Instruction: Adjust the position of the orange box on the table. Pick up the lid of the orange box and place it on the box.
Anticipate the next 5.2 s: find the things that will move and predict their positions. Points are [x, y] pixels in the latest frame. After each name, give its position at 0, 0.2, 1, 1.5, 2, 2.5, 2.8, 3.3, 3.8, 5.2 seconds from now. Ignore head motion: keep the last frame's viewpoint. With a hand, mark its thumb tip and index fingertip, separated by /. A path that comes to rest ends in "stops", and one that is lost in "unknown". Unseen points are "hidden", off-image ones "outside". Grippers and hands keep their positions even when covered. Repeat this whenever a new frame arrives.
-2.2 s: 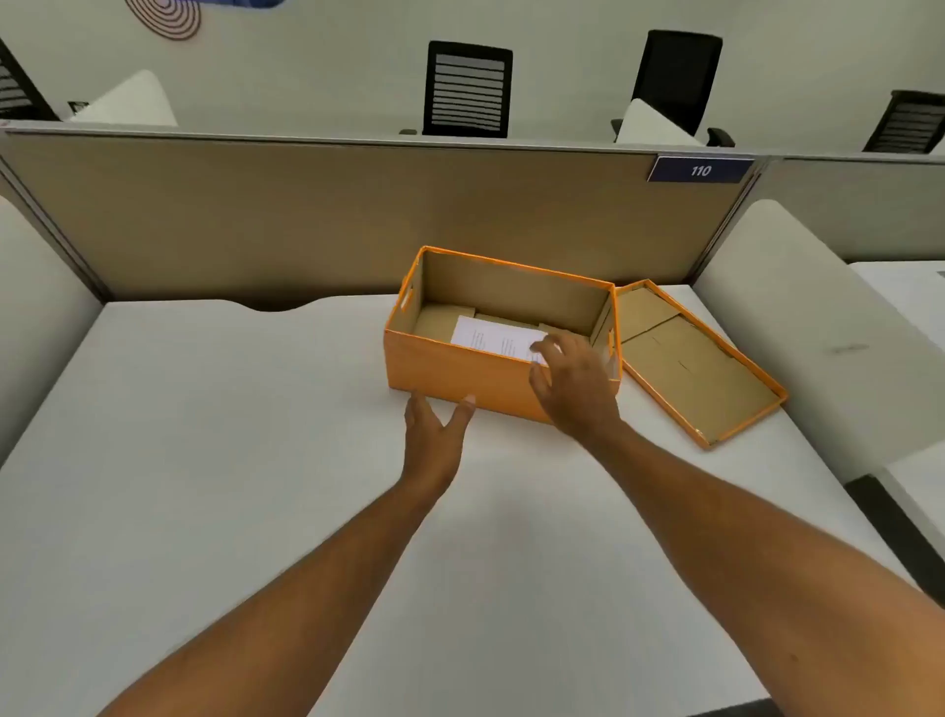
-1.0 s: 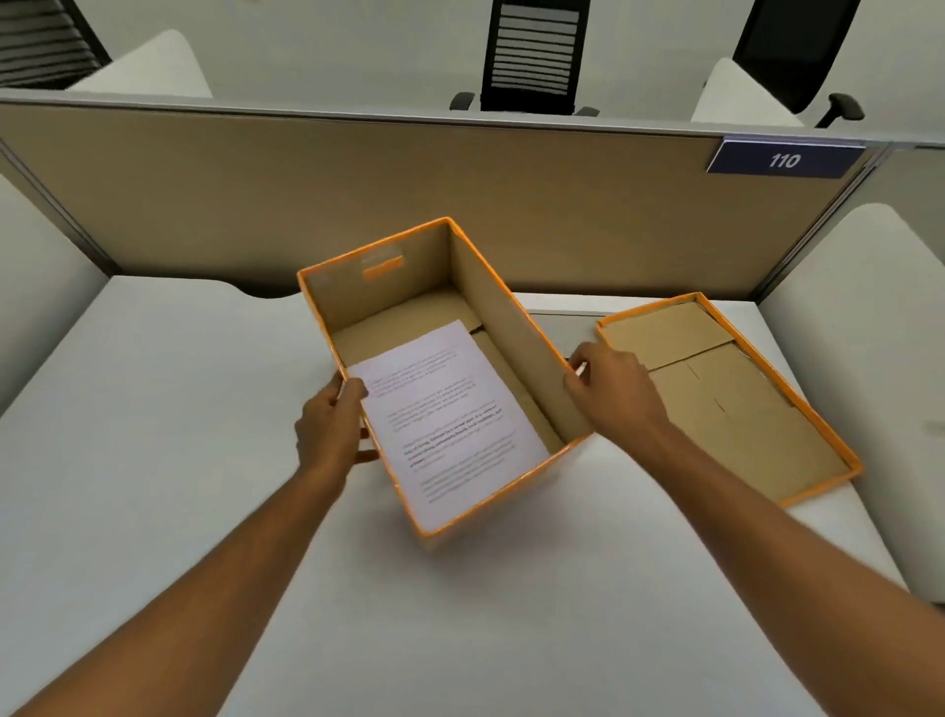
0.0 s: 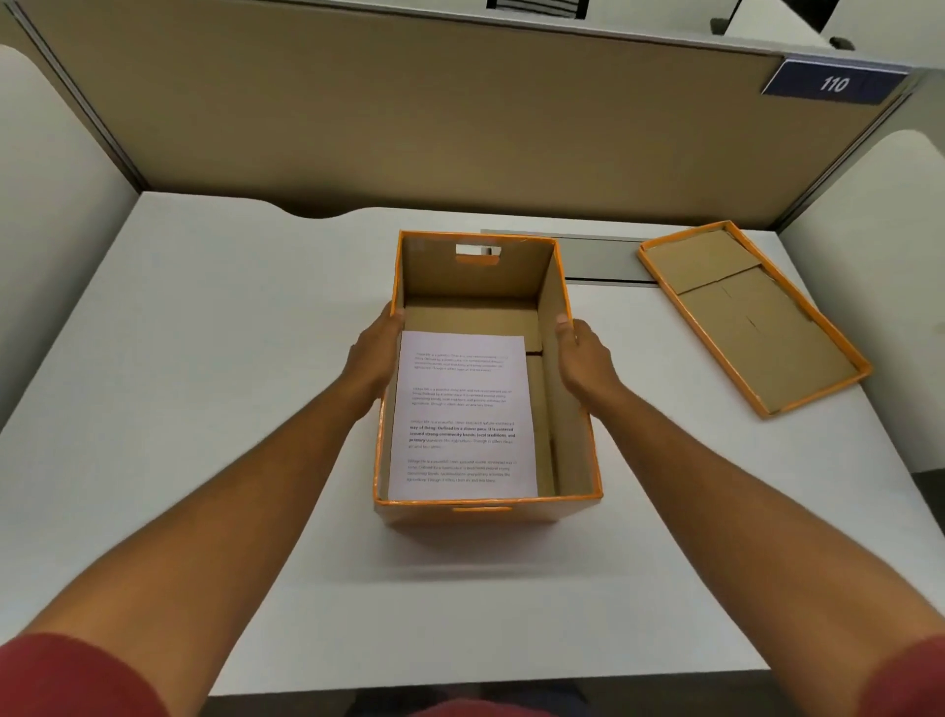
orange cardboard box: [483, 377] [502, 385] [487, 431] [492, 459] [489, 469] [483, 480] stops
orange box lid: [753, 315] [753, 315] [753, 315] [753, 315] [753, 315] [753, 315] [753, 315] [732, 358] [693, 404] [687, 341]
left hand: [402, 309]/[402, 311] [410, 324]/[409, 319] [382, 375]/[393, 378] [389, 407]/[402, 404] [383, 418]/[392, 405] [452, 408]/[444, 361] [640, 419]/[642, 378] [711, 431]/[705, 398] [705, 469]/[704, 441] [796, 361]/[764, 333]
right hand: [562, 316]/[559, 327] [591, 331]/[577, 367] [578, 383]/[572, 385] [590, 413]/[593, 416] [589, 424]/[593, 425] [589, 422]/[570, 431] [688, 394]/[698, 379] [707, 455]/[716, 429] [796, 437]/[814, 415] [763, 407]/[736, 408]

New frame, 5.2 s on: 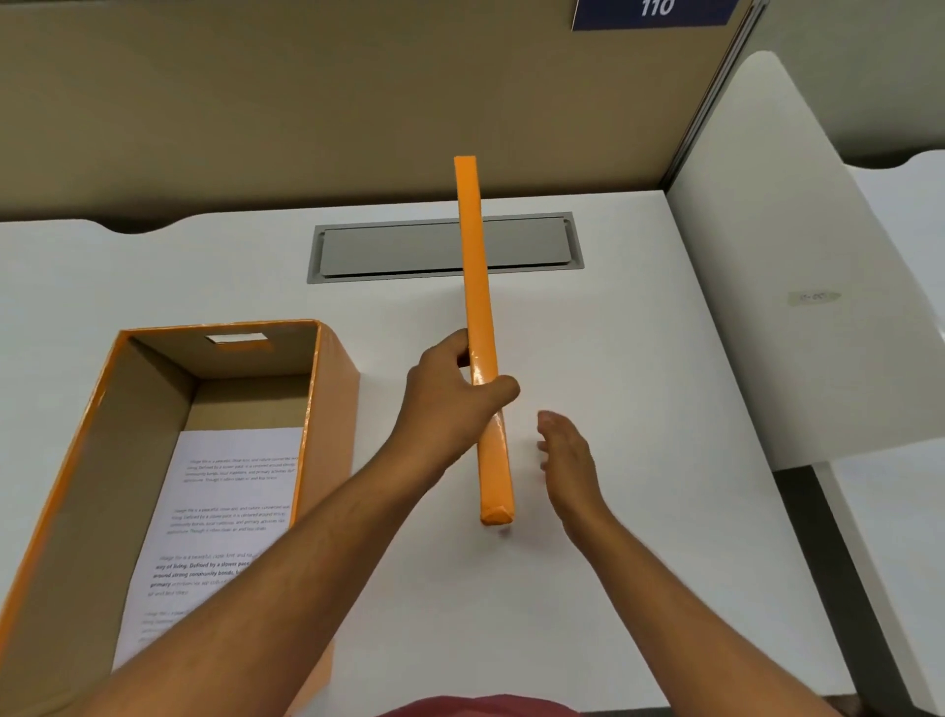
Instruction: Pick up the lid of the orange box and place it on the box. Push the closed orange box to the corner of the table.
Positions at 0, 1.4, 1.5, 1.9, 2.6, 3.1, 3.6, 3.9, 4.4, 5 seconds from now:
orange cardboard box: [192, 510] [192, 510] [192, 510] [192, 510] [192, 510] [192, 510] [202, 540] [198, 543] [196, 550] outside
orange box lid: [481, 340] [188, 497] [192, 496] [205, 504] [274, 483] [281, 483] [209, 503] [201, 506] [199, 512] outside
left hand: [514, 371]/[494, 336] [9, 511]/[29, 481] [16, 514]/[36, 484] [36, 526]/[52, 492] [99, 325]/[124, 313] [85, 326]/[125, 325] [58, 511]/[78, 472] [71, 520]/[72, 477] [56, 544]/[82, 495] outside
right hand: [546, 415]/[534, 413] [237, 547]/[272, 506] [247, 546]/[276, 505] [253, 568]/[290, 524] [289, 323]/[314, 311] [305, 317]/[323, 317] [244, 517]/[298, 484] [212, 533]/[281, 493] [183, 556]/[282, 495] outside/[42, 437]

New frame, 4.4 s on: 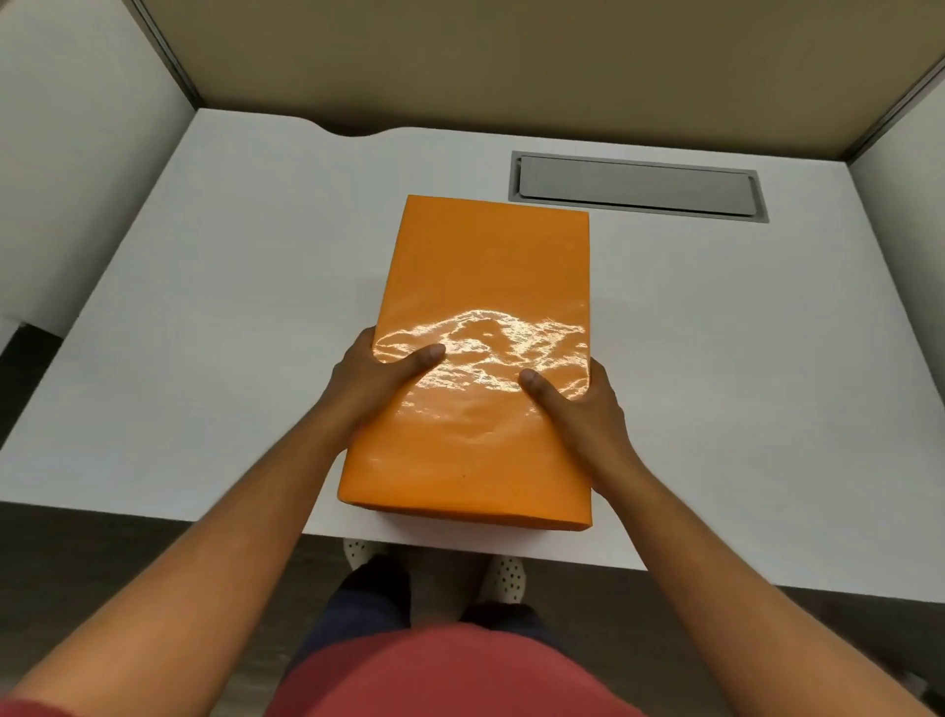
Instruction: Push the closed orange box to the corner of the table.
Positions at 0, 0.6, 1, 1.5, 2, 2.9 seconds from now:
orange cardboard box: [480, 387] [287, 311] [144, 269] [112, 257] [131, 217] [161, 152]
orange box lid: [481, 358] [273, 271] [120, 232] [89, 221] [104, 167] [138, 96]
left hand: [443, 339]/[402, 323] [213, 250]/[218, 251] [64, 210]/[82, 211] [48, 210]/[1, 171] [97, 200]/[105, 173] [134, 127]/[132, 103]
right hand: [527, 370]/[572, 348] [308, 281]/[369, 272] [141, 232]/[217, 234] [123, 223]/[205, 190] [105, 227]/[144, 191] [143, 147]/[176, 118]

